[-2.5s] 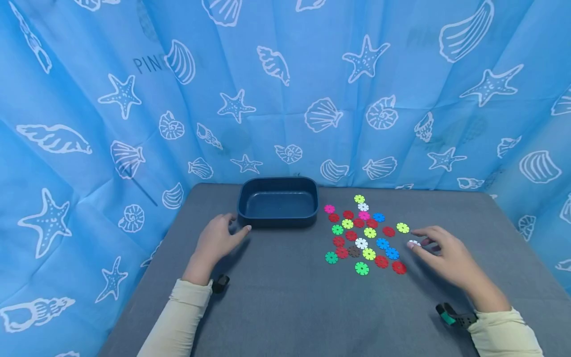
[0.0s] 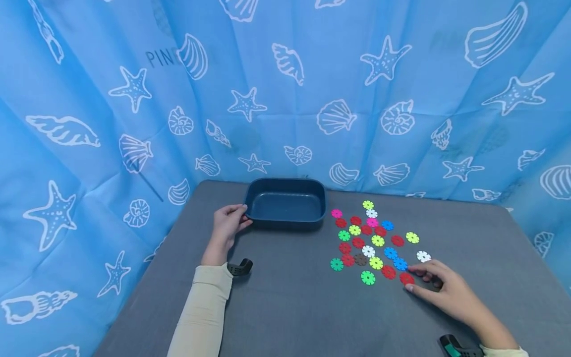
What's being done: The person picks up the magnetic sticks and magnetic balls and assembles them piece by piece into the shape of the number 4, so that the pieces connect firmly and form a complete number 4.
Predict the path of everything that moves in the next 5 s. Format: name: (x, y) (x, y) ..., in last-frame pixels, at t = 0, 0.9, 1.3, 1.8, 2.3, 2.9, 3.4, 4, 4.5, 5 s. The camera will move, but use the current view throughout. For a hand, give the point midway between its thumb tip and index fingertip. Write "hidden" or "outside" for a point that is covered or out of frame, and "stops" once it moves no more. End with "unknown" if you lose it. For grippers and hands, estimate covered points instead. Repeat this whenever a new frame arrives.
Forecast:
red flower-shaped plastic disc: (407, 280) (407, 280) (406, 278) (405, 278) (403, 278) (397, 277) (393, 273) (384, 261) (376, 247) (364, 234)
right hand: (411, 279) (412, 279) (411, 280) (410, 279) (408, 278) (403, 275) (400, 271) (392, 259) (384, 246) (372, 236)

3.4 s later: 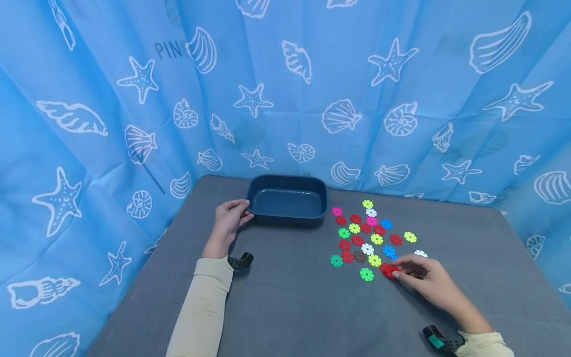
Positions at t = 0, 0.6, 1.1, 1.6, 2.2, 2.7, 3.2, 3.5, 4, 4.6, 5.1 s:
red flower-shaped plastic disc: (393, 270) (385, 258) (377, 244) (366, 232) (351, 221) (337, 210) (327, 205) (323, 204) (322, 205) (295, 200) (295, 200)
right hand: (399, 269) (391, 257) (384, 244) (373, 234) (359, 219) (344, 209) (334, 201) (330, 201) stops

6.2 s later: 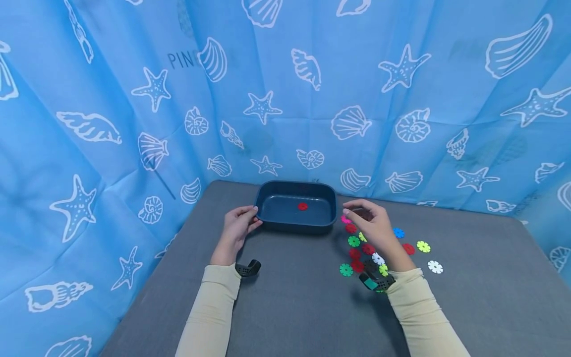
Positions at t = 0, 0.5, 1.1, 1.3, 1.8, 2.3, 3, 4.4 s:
right hand: (350, 208) (356, 215) (365, 223) (368, 226) (373, 233) (373, 239) (372, 243) (370, 248)

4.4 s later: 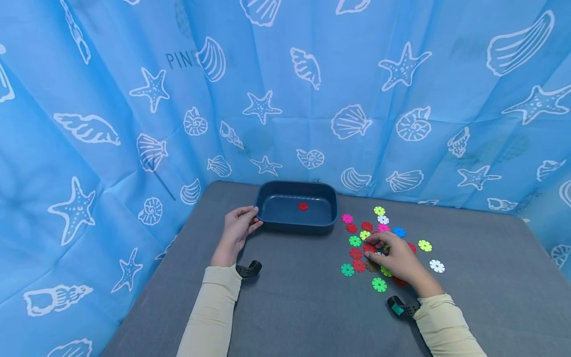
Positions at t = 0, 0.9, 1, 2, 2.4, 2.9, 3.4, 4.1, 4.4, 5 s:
red flower-shaped plastic disc: (369, 249) (369, 249) (370, 249) (369, 250) (368, 249) (367, 249) (367, 248) (366, 245) (362, 242) (355, 231)
right hand: (371, 248) (371, 249) (371, 249) (370, 249) (371, 249) (372, 247) (372, 247) (371, 242) (368, 238) (361, 227)

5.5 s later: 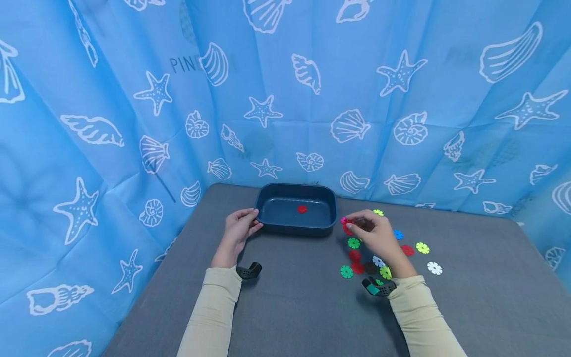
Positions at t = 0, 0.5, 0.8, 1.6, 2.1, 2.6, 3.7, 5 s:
red flower-shaped plastic disc: (346, 225) (337, 221) (333, 220) (327, 221) (313, 208) stops
right hand: (352, 222) (343, 218) (338, 216) (333, 215) (337, 215) (346, 219) (359, 234) (359, 252)

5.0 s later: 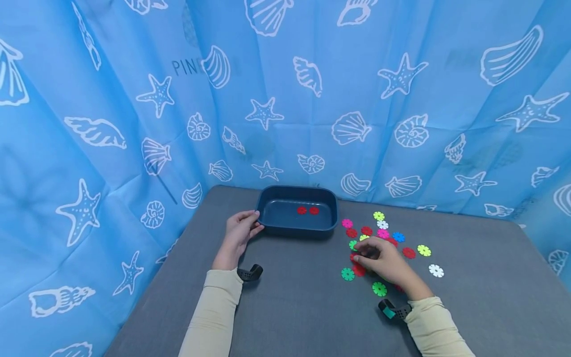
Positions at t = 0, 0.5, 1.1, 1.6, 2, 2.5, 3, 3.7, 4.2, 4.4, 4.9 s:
red flower-shaped plastic disc: (355, 257) (355, 257) (355, 257) (356, 258) (356, 259) (358, 260) (358, 259) (359, 258) (360, 252) (360, 247) (355, 237)
right hand: (360, 254) (359, 256) (358, 257) (357, 258) (357, 258) (359, 260) (359, 261) (360, 260) (362, 251) (362, 246) (358, 236)

